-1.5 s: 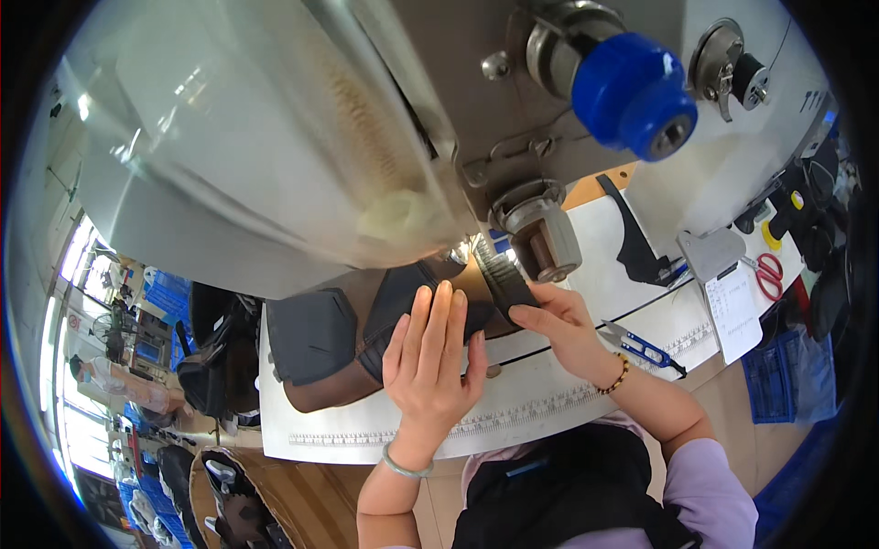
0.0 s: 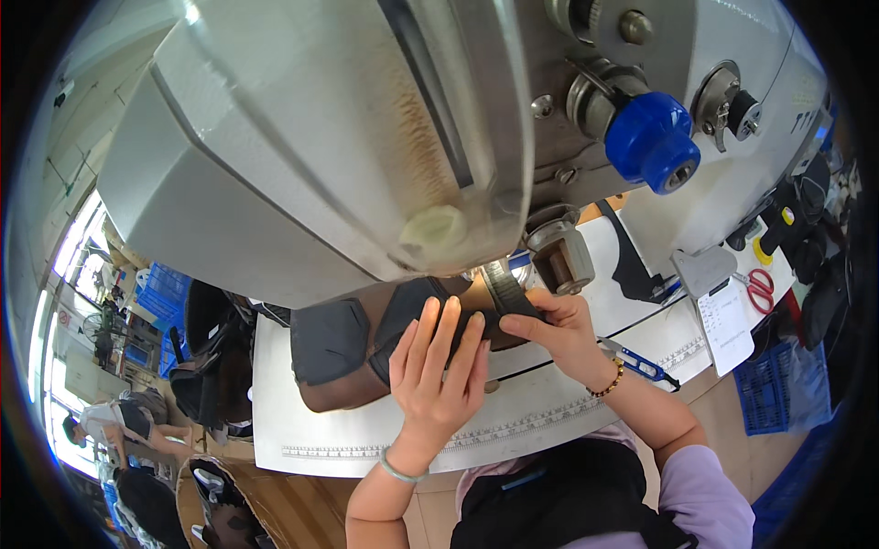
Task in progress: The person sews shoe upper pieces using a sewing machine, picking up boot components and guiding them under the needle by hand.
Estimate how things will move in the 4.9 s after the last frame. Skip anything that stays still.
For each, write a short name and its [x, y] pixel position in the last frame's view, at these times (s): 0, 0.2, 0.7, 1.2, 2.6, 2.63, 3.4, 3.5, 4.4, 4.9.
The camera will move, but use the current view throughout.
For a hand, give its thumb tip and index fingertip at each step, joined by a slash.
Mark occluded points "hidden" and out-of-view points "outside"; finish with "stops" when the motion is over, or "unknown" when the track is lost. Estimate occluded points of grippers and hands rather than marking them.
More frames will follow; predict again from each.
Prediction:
left hand: [475, 343]/[475, 317] [482, 350]/[467, 320] [467, 352]/[459, 328] [458, 347]/[464, 325] [460, 341]/[467, 309] [462, 342]/[467, 309] [471, 347]/[474, 310] [470, 342]/[473, 305] [455, 325]/[462, 295] [454, 325]/[462, 292]
right hand: [505, 327]/[498, 309] [505, 323]/[499, 310] [510, 347]/[499, 333] [505, 339]/[494, 317] [506, 338]/[486, 316] [506, 337]/[485, 316] [509, 341]/[490, 325] [509, 337]/[490, 322] [509, 325]/[492, 315] [514, 316]/[496, 311]

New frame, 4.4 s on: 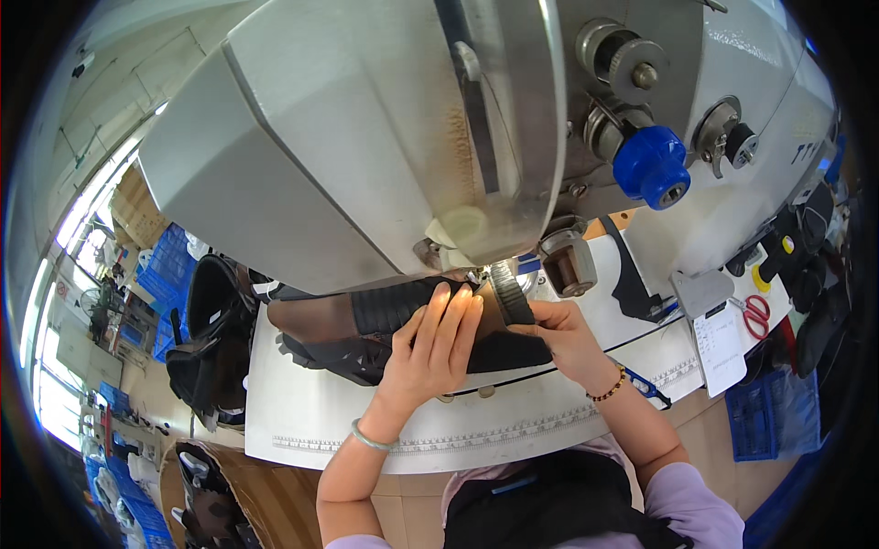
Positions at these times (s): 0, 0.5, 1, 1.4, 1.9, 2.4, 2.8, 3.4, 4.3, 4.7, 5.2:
left hand: [458, 328]/[468, 298] [458, 328]/[468, 296] [457, 324]/[469, 295] [457, 323]/[470, 304] [452, 330]/[470, 300] [454, 333]/[477, 302] [455, 334]/[476, 302] [473, 345]/[490, 325] [470, 348]/[490, 323] [474, 339]/[490, 315] [446, 356]/[476, 315]
right hand: [511, 331]/[495, 321] [517, 322]/[499, 317] [520, 322]/[502, 309] [518, 318]/[500, 311] [521, 314]/[503, 311] [519, 322]/[502, 310] [514, 335]/[498, 308] [518, 335]/[502, 310] [518, 335]/[510, 326] [518, 326]/[510, 319] [524, 367]/[501, 331]

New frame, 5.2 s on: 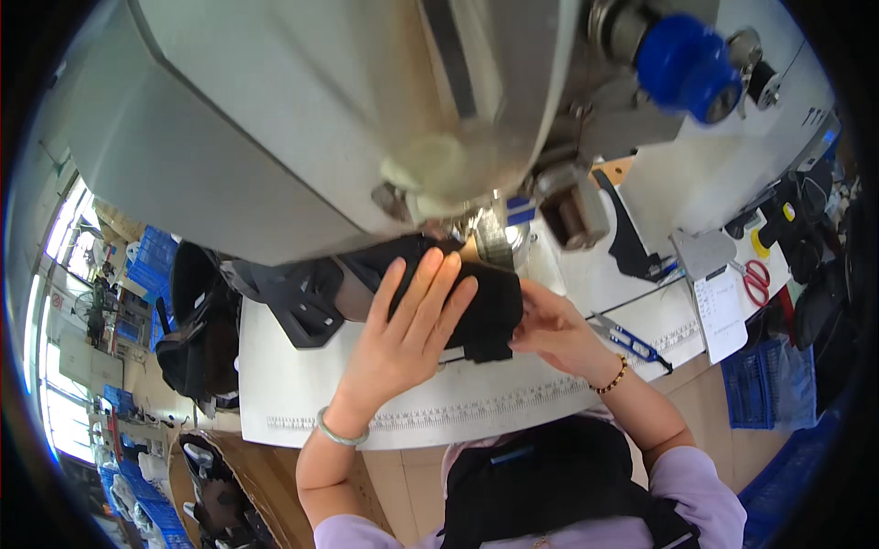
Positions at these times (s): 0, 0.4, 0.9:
left hand: [433, 324]/[463, 277] [418, 334]/[467, 284] [426, 337]/[461, 289]
right hand: [518, 334]/[491, 293] [502, 344]/[489, 303] [514, 301]/[493, 288]

